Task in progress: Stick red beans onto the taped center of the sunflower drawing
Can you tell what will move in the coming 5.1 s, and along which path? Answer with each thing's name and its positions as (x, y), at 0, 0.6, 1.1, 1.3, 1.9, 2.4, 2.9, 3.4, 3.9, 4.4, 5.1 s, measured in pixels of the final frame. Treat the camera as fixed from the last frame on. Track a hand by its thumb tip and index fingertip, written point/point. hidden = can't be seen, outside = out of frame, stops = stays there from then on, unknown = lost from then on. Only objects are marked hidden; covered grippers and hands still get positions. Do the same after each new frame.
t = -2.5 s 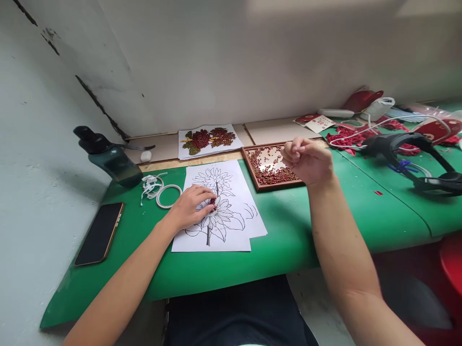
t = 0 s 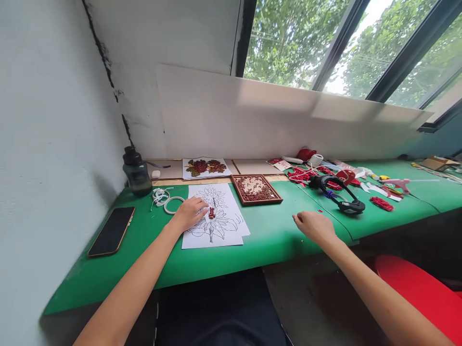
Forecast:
red bean: hidden hidden hidden hidden hidden hidden (253, 185) (220, 200) (217, 202) (217, 203) (217, 206)
left hand: (208, 214)/(209, 206) (209, 214)/(209, 207) (211, 213)/(214, 211) (210, 214)/(213, 211) (217, 209)/(219, 208) (211, 200)/(209, 193) (211, 199)/(209, 193) (216, 204)/(217, 201) (217, 205)/(218, 205) (216, 205)/(215, 206) (214, 210)/(217, 210)
right hand: (294, 216)/(299, 228) (257, 216)/(256, 209) (297, 220)/(293, 217) (292, 215)/(294, 223) (244, 183)/(245, 179) (243, 190)/(244, 187) (252, 183)/(250, 178) (221, 199)/(222, 187) (219, 203)/(218, 193) (218, 202)/(218, 197) (216, 207)/(216, 201)

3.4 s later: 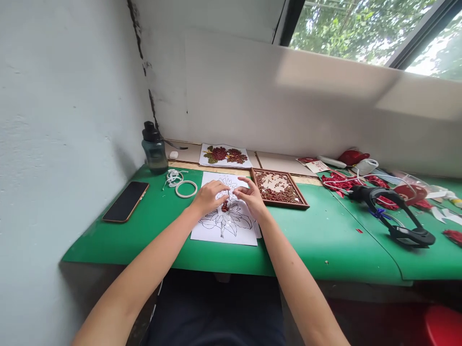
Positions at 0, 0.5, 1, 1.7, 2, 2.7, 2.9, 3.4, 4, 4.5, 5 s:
red bean: (233, 192) (229, 194) (229, 195) (229, 198) (229, 199) (230, 200) (230, 200) (230, 201) hidden hidden hidden
left hand: (228, 196)/(230, 192) (229, 197)/(231, 197) (228, 197)/(227, 198) (225, 201)/(228, 202) (227, 202)/(227, 202) (228, 203)/(227, 198) (228, 203)/(227, 197) (229, 203)/(227, 199) (229, 205)/(229, 207) (219, 203)/(228, 206) (229, 204)/(227, 201)
right hand: (234, 191)/(238, 179) (232, 195)/(232, 185) (230, 195)/(231, 189) (228, 199)/(228, 193) (228, 200)/(228, 193) (231, 200)/(230, 192) (231, 201)/(229, 194) (232, 201)/(230, 194) (275, 185)/(275, 178) (269, 191)/(269, 191) (277, 186)/(275, 183)

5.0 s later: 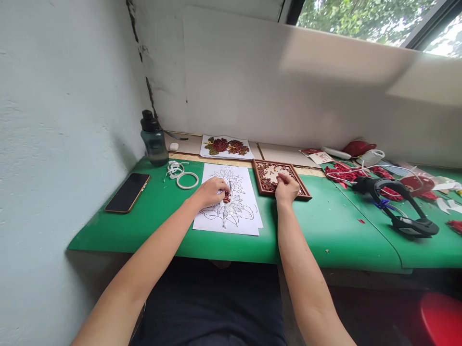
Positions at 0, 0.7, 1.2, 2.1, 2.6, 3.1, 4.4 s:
red bean: (278, 177) (232, 195) (227, 202) (226, 200) (225, 202) (226, 202) hidden
right hand: (280, 176)/(278, 174) (231, 195)/(234, 195) (226, 201)/(227, 201) (228, 201)/(226, 200) (226, 203)/(226, 203) (228, 203)/(225, 204) (235, 193)/(234, 194)

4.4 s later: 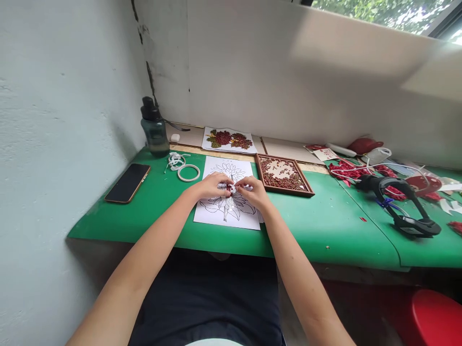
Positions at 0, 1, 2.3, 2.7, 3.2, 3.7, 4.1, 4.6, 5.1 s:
right hand: (237, 187)/(236, 188) (231, 192)/(231, 194) (231, 189)/(231, 193) (278, 172)/(275, 168) (273, 175)/(271, 175) (266, 180)/(265, 183) stops

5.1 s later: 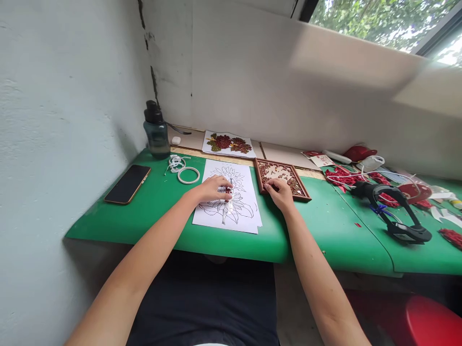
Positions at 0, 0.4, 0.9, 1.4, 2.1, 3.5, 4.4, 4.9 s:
red bean: hidden (272, 178) (232, 199) (229, 200) (230, 202) stops
left hand: (232, 198)/(233, 191) (231, 201)/(234, 190) (229, 200)/(234, 189) (229, 198)/(233, 189) (228, 197)/(233, 189) (223, 198)/(225, 196) stops
right hand: (266, 185)/(266, 188) (272, 178)/(268, 179) (233, 197)/(234, 199) (231, 199)/(228, 200) (233, 202)/(228, 204) (246, 191)/(238, 189) (232, 177)/(225, 173) (230, 178)/(226, 174)

